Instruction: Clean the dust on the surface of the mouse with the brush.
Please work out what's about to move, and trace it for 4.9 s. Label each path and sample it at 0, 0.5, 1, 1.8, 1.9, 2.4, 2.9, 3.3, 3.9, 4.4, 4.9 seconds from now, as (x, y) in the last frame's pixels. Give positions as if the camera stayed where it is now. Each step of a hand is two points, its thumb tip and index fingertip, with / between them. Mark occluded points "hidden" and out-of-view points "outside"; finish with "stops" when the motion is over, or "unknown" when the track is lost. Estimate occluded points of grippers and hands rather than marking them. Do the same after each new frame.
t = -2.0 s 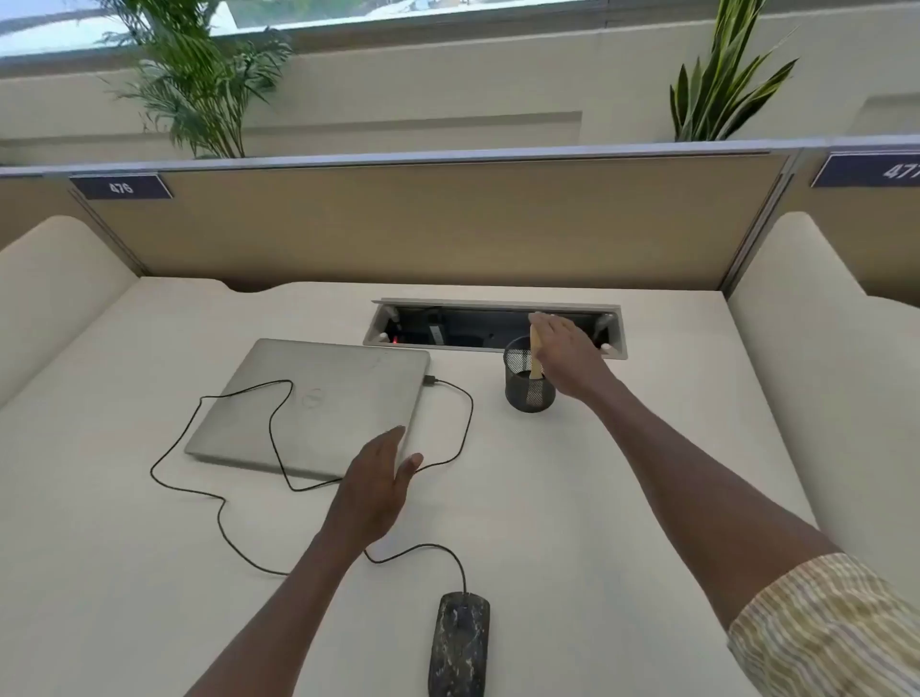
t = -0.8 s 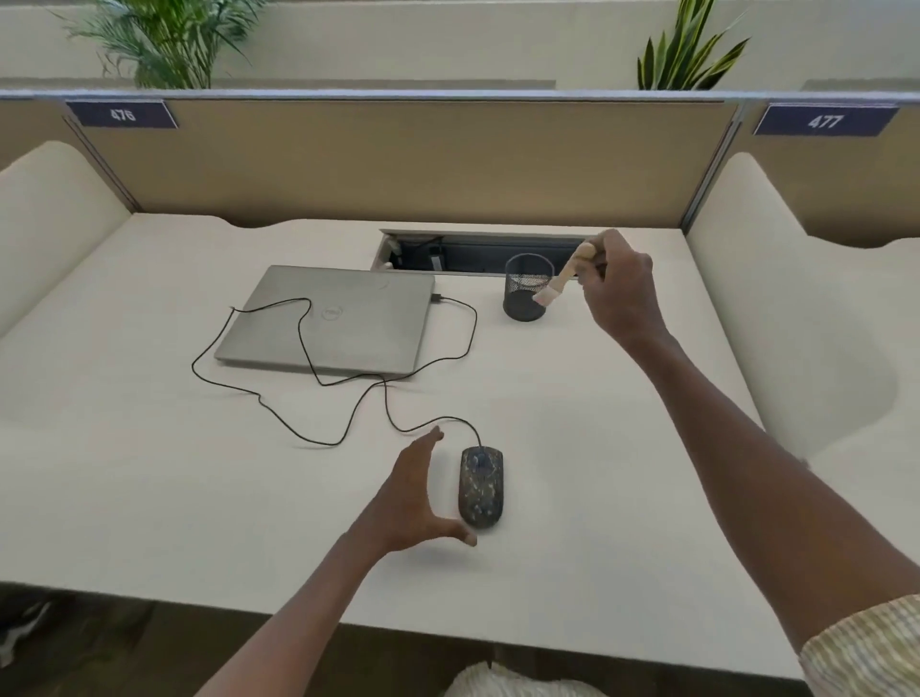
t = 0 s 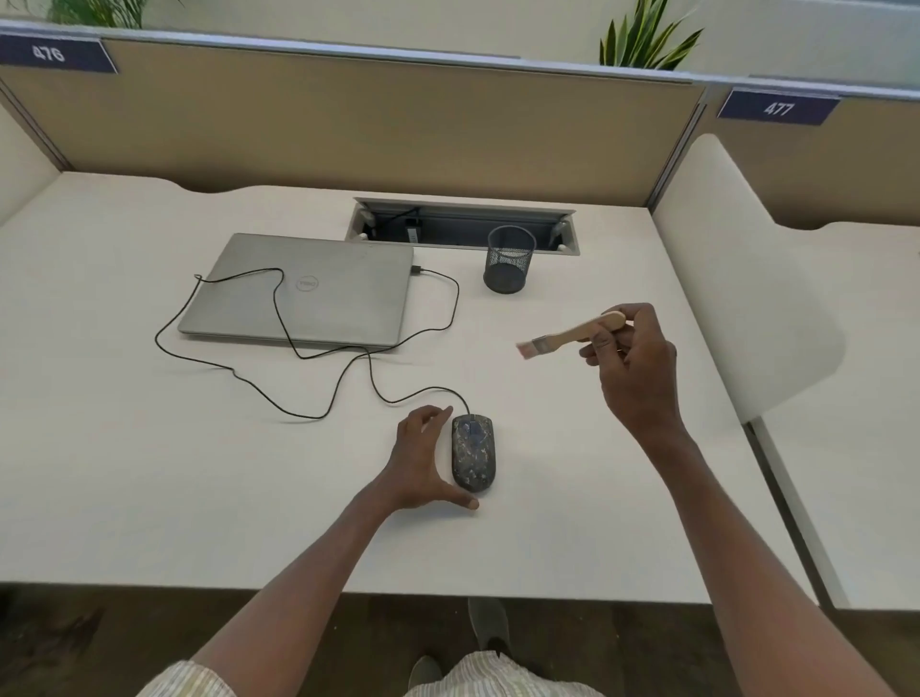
small wooden paintbrush: (571, 335) (602, 344) (607, 363) (555, 442) (564, 469) (635, 655) outside outside outside outside outside
dusty black wired mouse: (473, 451) (473, 451) (467, 449) (447, 507) (452, 531) outside outside outside outside outside outside
left hand: (479, 505)/(448, 409) (484, 499)/(455, 410) (480, 495)/(451, 416) (467, 583)/(428, 463) (475, 612)/(433, 483) outside/(472, 660) outside outside outside outside outside
right hand: (602, 327)/(607, 321) (632, 338)/(641, 333) (640, 355)/(648, 350) (584, 437)/(594, 407) (592, 462)/(605, 431) (670, 647)/(690, 588) outside/(607, 641) outside/(486, 639) outside/(525, 674) outside outside

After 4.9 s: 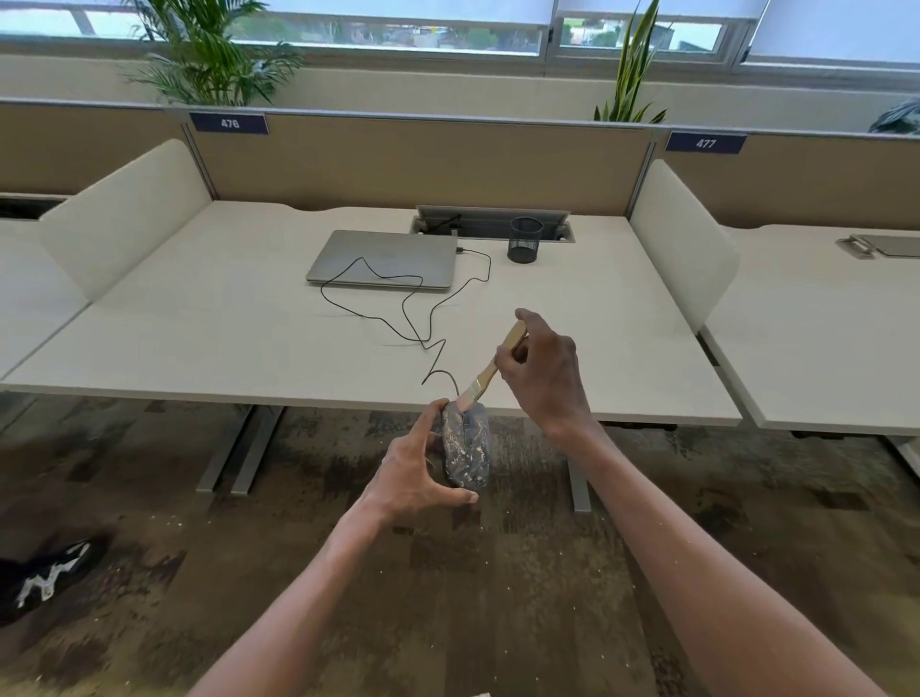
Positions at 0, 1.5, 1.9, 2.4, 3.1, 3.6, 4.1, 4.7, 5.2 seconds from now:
small wooden paintbrush: (492, 366) (511, 358) (521, 371) (509, 386) (500, 384) (511, 382) (519, 377) (500, 385) (503, 386)
dusty black wired mouse: (466, 446) (465, 431) (459, 433) (460, 437) (467, 434) (468, 429) (463, 430) (461, 424) (457, 425)
left hand: (480, 497)/(451, 395) (477, 481)/(443, 385) (474, 484)/(437, 388) (477, 489)/(438, 390) (484, 485)/(443, 388) (483, 482)/(445, 384) (478, 482)/(440, 386) stops
right hand: (503, 345)/(519, 306) (526, 338)/(548, 302) (534, 353)/(557, 320) (521, 366)/(547, 332) (508, 364)/(534, 323) (523, 363)/(550, 325) (536, 360)/(557, 331) (512, 367)/(534, 332) (517, 370)/(541, 336)

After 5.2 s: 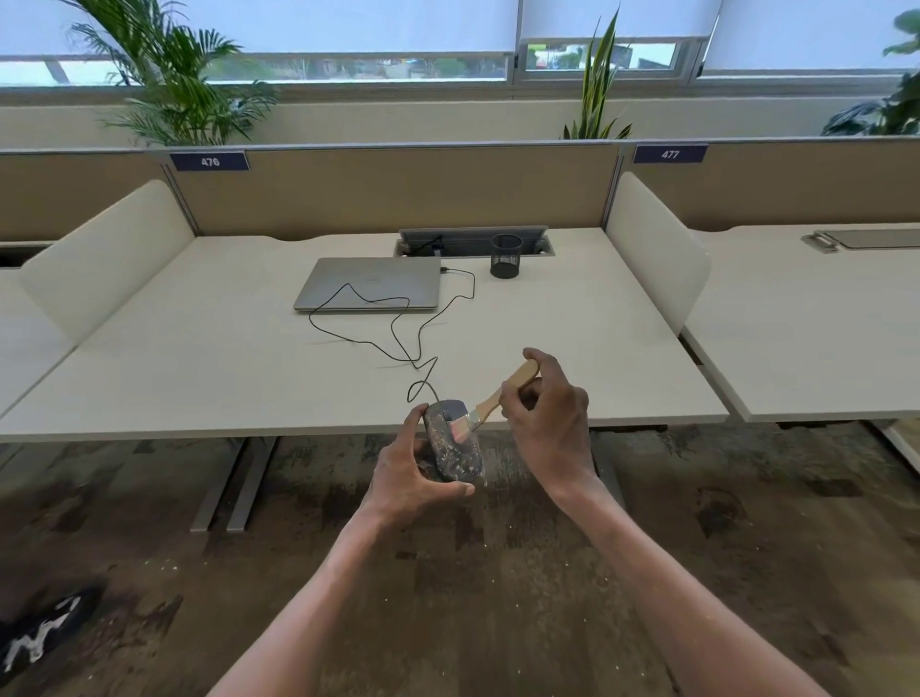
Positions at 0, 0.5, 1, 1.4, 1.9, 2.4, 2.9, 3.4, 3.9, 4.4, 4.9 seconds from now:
small wooden paintbrush: (494, 400) (521, 413) (514, 407) (487, 406) (487, 403) (499, 436) (500, 423) (509, 406) (494, 412) (498, 422) (493, 419)
dusty black wired mouse: (453, 441) (448, 442) (445, 440) (447, 435) (446, 432) (444, 433) (446, 427) (443, 419) (434, 420) (425, 416) (417, 411)
left hand: (477, 491)/(427, 402) (471, 491)/(422, 402) (472, 489)/(419, 401) (473, 480)/(416, 397) (470, 479)/(419, 397) (469, 480)/(420, 399) (473, 474)/(422, 395) (470, 467)/(416, 386) (461, 463)/(406, 390) (453, 459)/(395, 387) (447, 452)/(389, 384)
right hand: (506, 383)/(527, 348) (532, 396)/(555, 361) (527, 387)/(549, 354) (499, 389)/(517, 354) (499, 386)/(521, 351) (508, 429)/(523, 400) (512, 415)/(529, 385) (523, 396)/(542, 371) (504, 405)/(523, 374) (508, 424)/(521, 392) (505, 420)/(517, 390)

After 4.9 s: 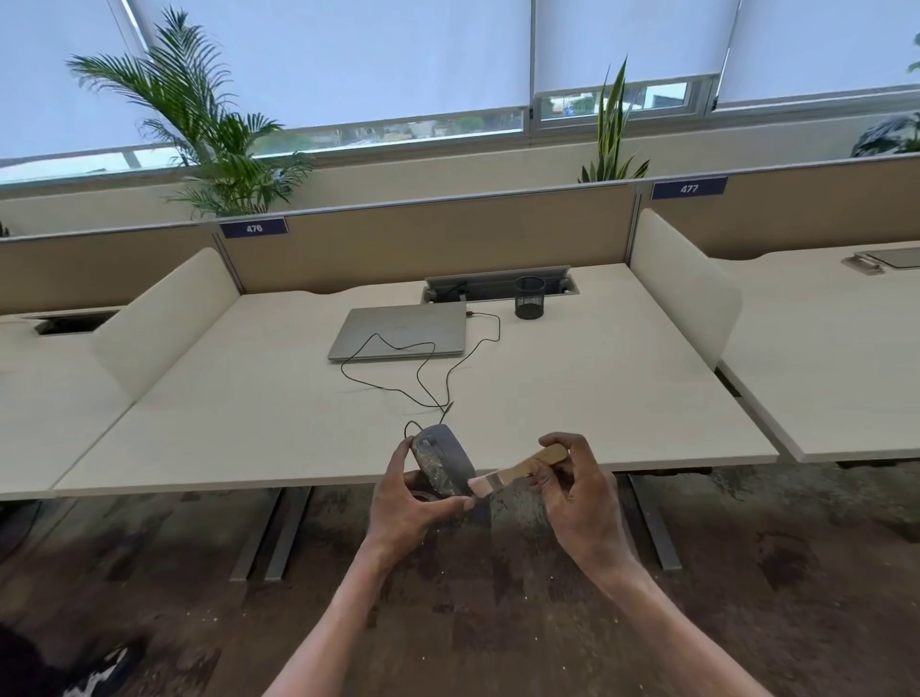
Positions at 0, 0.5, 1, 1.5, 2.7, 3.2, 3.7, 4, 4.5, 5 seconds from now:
small wooden paintbrush: (519, 470) (512, 482) (530, 496) (505, 544) (501, 542) (461, 490) (448, 476) (463, 479) (485, 516) (466, 527)
dusty black wired mouse: (444, 461) (432, 486) (449, 528) (430, 568) (437, 547) (443, 550) (439, 550) (428, 538) (416, 518) (412, 518)
left hand: (475, 504)/(416, 434) (468, 533)/(410, 464) (490, 575)/(406, 502) (466, 622)/(390, 536) (468, 601)/(403, 509) (467, 607)/(410, 505) (465, 613)/(407, 504) (461, 592)/(394, 495) (449, 571)/(383, 487) (447, 565)/(381, 490)
right hand: (532, 470)/(541, 440) (526, 479)/(533, 448) (539, 490)/(543, 461) (516, 531)/(515, 505) (528, 532)/(513, 508) (479, 472)/(461, 452) (468, 459)/(456, 448) (494, 465)/(472, 460) (523, 498)/(497, 498) (498, 520)/(478, 515)

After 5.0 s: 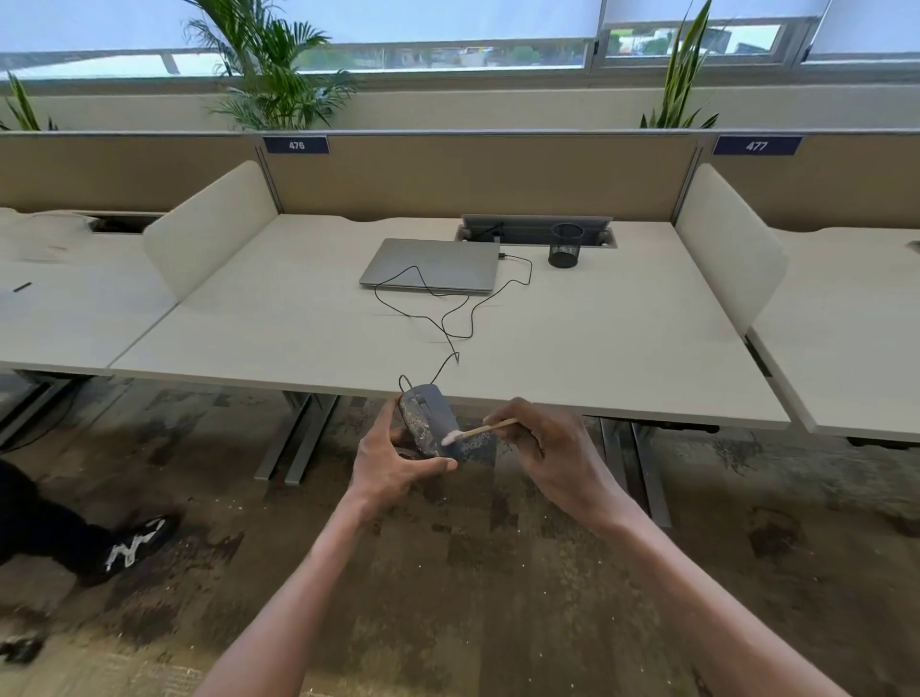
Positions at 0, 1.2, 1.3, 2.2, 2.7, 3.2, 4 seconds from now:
small wooden paintbrush: (482, 430) (511, 410) (518, 398) (498, 376) (498, 378) hidden hidden
dusty black wired mouse: (431, 421) (438, 422) (442, 424) (479, 445) (487, 443) (481, 432) (480, 435)
left hand: (460, 463)/(405, 396) (465, 467)/(412, 388) (467, 471)/(417, 389) (492, 502)/(461, 396) (501, 497)/(465, 387) (488, 497)/(437, 414) (500, 467)/(419, 423)
right hand: (511, 429)/(494, 420) (532, 418)/(524, 399) (531, 404)/(526, 387) (490, 385)/(489, 383) (492, 380)/(497, 379) (512, 372)/(517, 373) (527, 393)/(531, 393)

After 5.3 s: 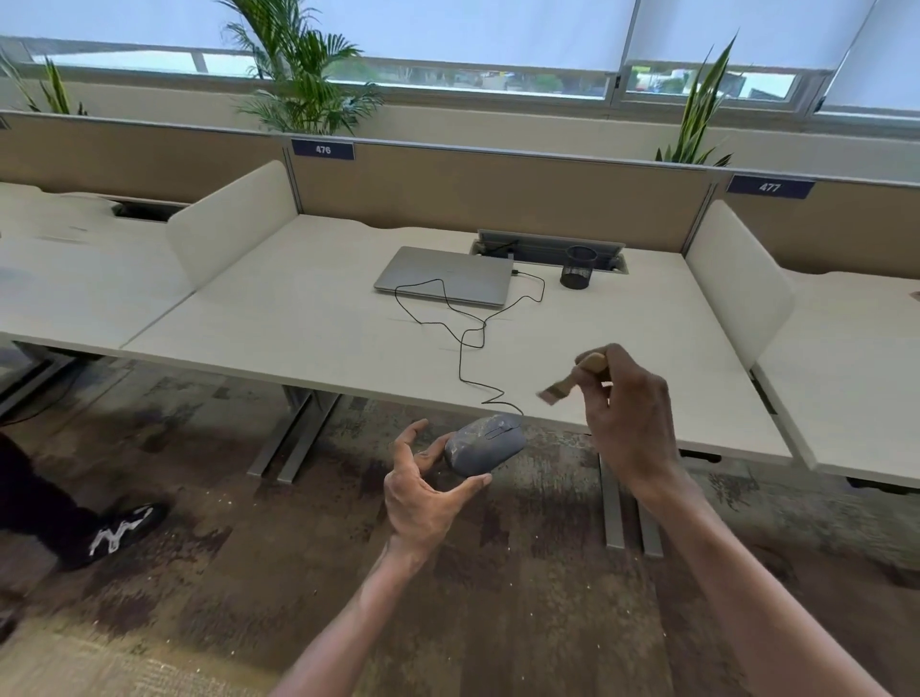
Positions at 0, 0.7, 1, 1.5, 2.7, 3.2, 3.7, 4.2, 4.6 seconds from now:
small wooden paintbrush: (571, 379) (446, 432) (443, 403) (438, 393) (429, 418) (420, 418) (431, 415) (451, 409) (436, 405)
dusty black wired mouse: (484, 444) (484, 461) (491, 450) (492, 447) (476, 445) (474, 452) (477, 453) (474, 463) (476, 473)
left hand: (491, 479)/(424, 424) (500, 479)/(433, 419) (498, 477)/(432, 413) (499, 479)/(430, 411) (479, 466)/(406, 403) (478, 478)/(407, 414) (477, 484)/(409, 418) (476, 498)/(406, 428) (478, 510)/(406, 436)
right hand: (581, 370)/(583, 366) (432, 409)/(425, 391) (428, 375)/(430, 370) (438, 364)/(439, 362) (414, 388)/(401, 379) (409, 390)/(401, 376) (423, 391)/(416, 372) (450, 384)/(445, 365) (437, 377)/(438, 365)

